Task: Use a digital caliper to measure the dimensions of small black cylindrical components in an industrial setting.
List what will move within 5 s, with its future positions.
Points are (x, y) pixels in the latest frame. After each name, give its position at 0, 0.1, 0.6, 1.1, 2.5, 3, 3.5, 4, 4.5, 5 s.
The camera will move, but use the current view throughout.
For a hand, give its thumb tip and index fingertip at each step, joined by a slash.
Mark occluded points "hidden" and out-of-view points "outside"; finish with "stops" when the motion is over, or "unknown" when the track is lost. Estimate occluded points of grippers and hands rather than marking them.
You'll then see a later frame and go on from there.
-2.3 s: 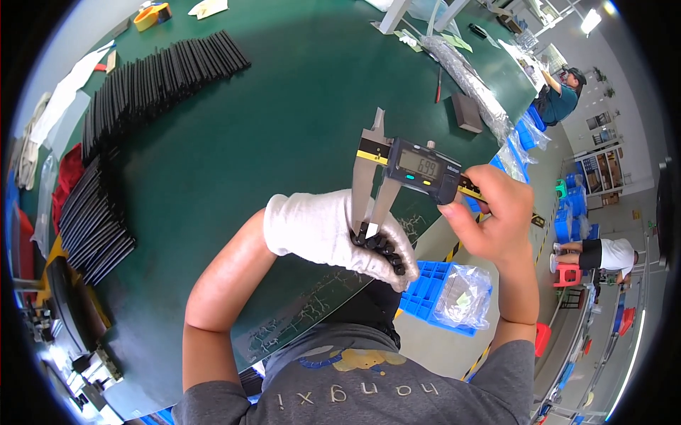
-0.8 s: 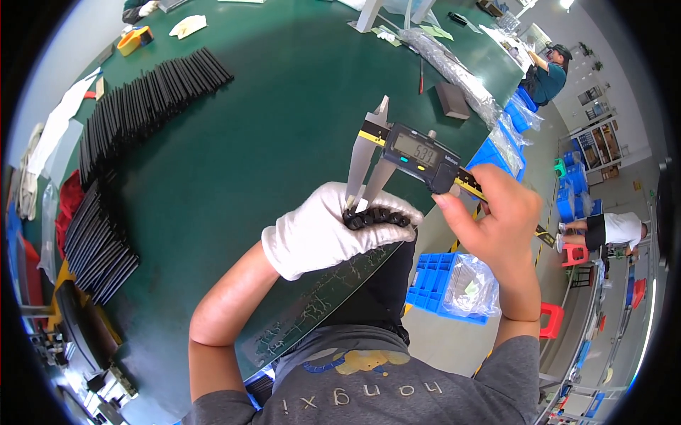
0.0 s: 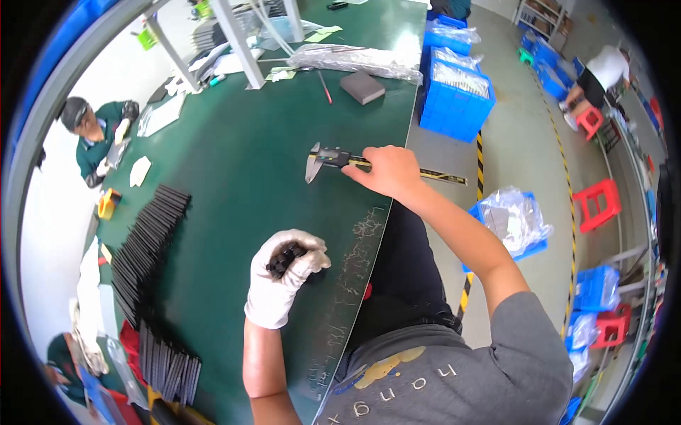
digital caliper: (343, 159) (341, 161) (326, 169) (322, 167) (322, 167) (322, 167) (322, 167) (322, 167) (322, 167) (329, 164)
bundle of black rods: (287, 259) (287, 263) (283, 269) (274, 275) hidden hidden (323, 263) (334, 264) (314, 256) (294, 256)
left hand: (318, 258)/(313, 245) (317, 261)/(312, 248) (313, 272)/(304, 257) (304, 277)/(292, 266) (258, 250)/(260, 238) (216, 215)/(228, 223) (257, 233)/(261, 246) (313, 259)/(327, 256) (331, 253)/(321, 240) (313, 240)/(310, 230)
right hand: (349, 171)/(375, 167) (345, 174)/(369, 168) (344, 172)/(345, 165) (484, 155)/(412, 131) (372, 205)/(379, 190) (366, 210)/(376, 186) (344, 287)/(355, 215) (300, 284)/(314, 282) (316, 291)/(278, 215) (329, 174)/(332, 152)

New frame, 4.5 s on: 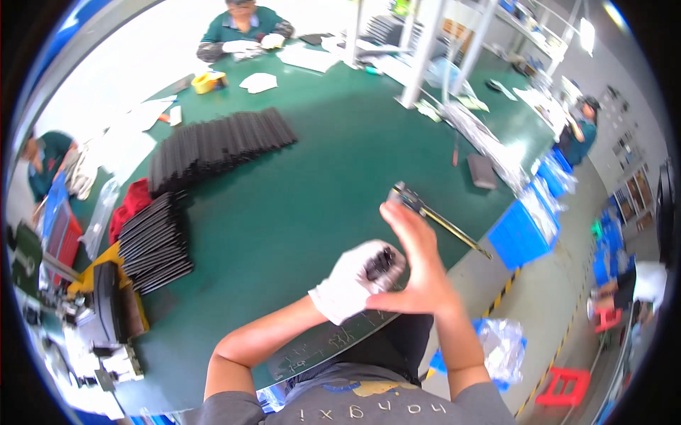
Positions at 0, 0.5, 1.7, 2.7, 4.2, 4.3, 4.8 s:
digital caliper: (417, 205) (420, 205) (465, 225) (444, 238) (445, 231) (447, 235) (447, 237)
bundle of black rods: (380, 265) (376, 253) (376, 272) (370, 276) (378, 277) stops
left hand: (395, 271)/(395, 257) (401, 253)/(404, 244) (403, 267)/(404, 258) (402, 275)/(404, 265) (405, 285)/(413, 268) stops
right hand: (368, 291)/(389, 215) (413, 213)/(427, 198) (467, 258)/(492, 244) (450, 266)/(475, 256) (456, 259)/(473, 241) (456, 262)/(473, 246) (453, 265)/(480, 256)

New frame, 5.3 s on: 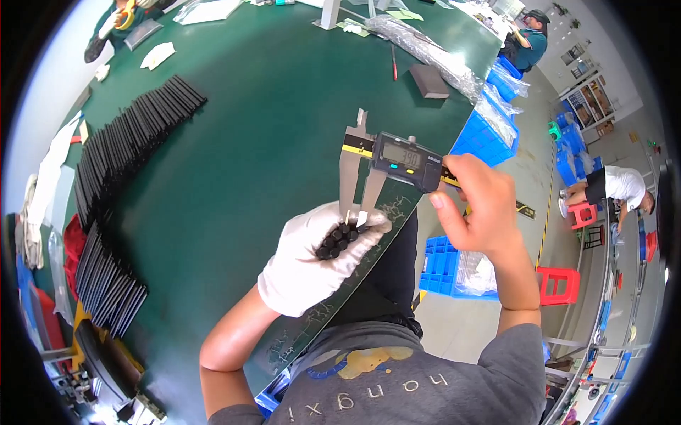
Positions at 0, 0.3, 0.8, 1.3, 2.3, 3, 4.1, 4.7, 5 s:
digital caliper: (409, 163) (400, 166) (397, 169) (401, 165) (378, 170) (397, 168) (386, 156) (374, 163) (371, 170)
bundle of black rods: (338, 240) (338, 243) (338, 244) (345, 251) (335, 254) (339, 243) (344, 244) (346, 259) (344, 260)
left hand: (368, 239)/(374, 218) (371, 240)/(375, 218) (364, 245)/(369, 225) (374, 268)/(379, 256) (367, 269)/(377, 252) (370, 257)/(381, 238) (372, 265)/(380, 252) (367, 293)/(383, 279) (364, 299)/(383, 281)
right hand: (428, 196)/(442, 171) (419, 195)/(443, 174) (417, 197)/(444, 177) (423, 189)/(444, 160) (402, 192)/(427, 163) (416, 195)/(438, 168) (408, 179)/(424, 146) (393, 182)/(417, 145) (395, 187)/(421, 151)

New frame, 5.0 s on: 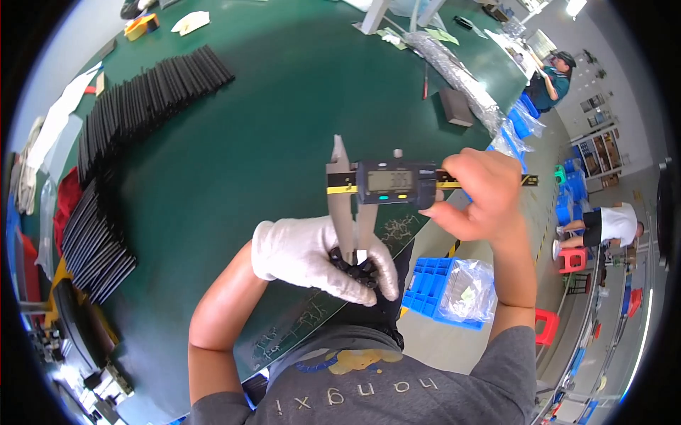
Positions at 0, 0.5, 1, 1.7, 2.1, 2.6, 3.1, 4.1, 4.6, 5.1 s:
digital caliper: (397, 184) (405, 181) (398, 184) (416, 168) (410, 175) (441, 141) (408, 154) (411, 164) (412, 149) (413, 145)
bundle of black rods: (355, 268) (365, 272) (371, 274) (370, 245) (372, 247) (373, 245) (171, 131) (134, 114) hidden hidden
left hand: (370, 309)/(390, 294) (376, 307)/(393, 293) (377, 309)/(396, 293) (392, 279)/(404, 265) (394, 282)/(405, 267) (389, 266)/(386, 254) (189, 101)/(182, 115) (153, 76)/(140, 91) (196, 75)/(175, 70) (216, 134)/(210, 111)
right hand: (417, 205)/(449, 175) (423, 203)/(445, 170) (416, 207)/(450, 171) (432, 198)/(456, 175) (424, 208)/(456, 189) (446, 170)/(455, 159) (411, 171)/(428, 157) (414, 179)/(424, 177) (417, 166)/(429, 166) (418, 163)/(428, 160)

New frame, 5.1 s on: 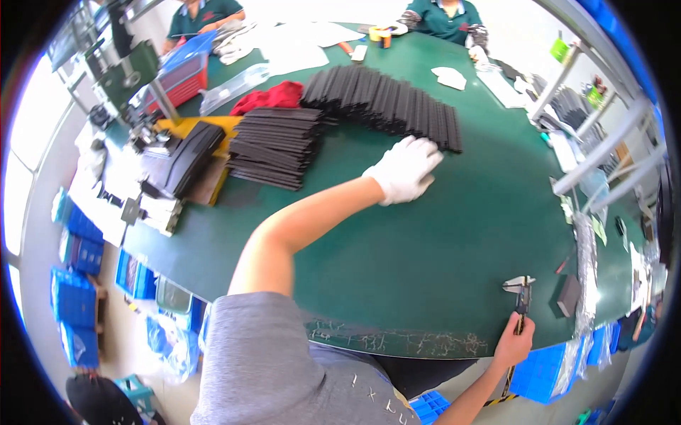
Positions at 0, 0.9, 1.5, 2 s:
bundle of black rods: hidden (260, 191) (258, 204) (431, 241)
left hand: (422, 176)/(431, 158) (259, 190)/(273, 179) (280, 204)/(277, 201) (454, 245)/(445, 245)

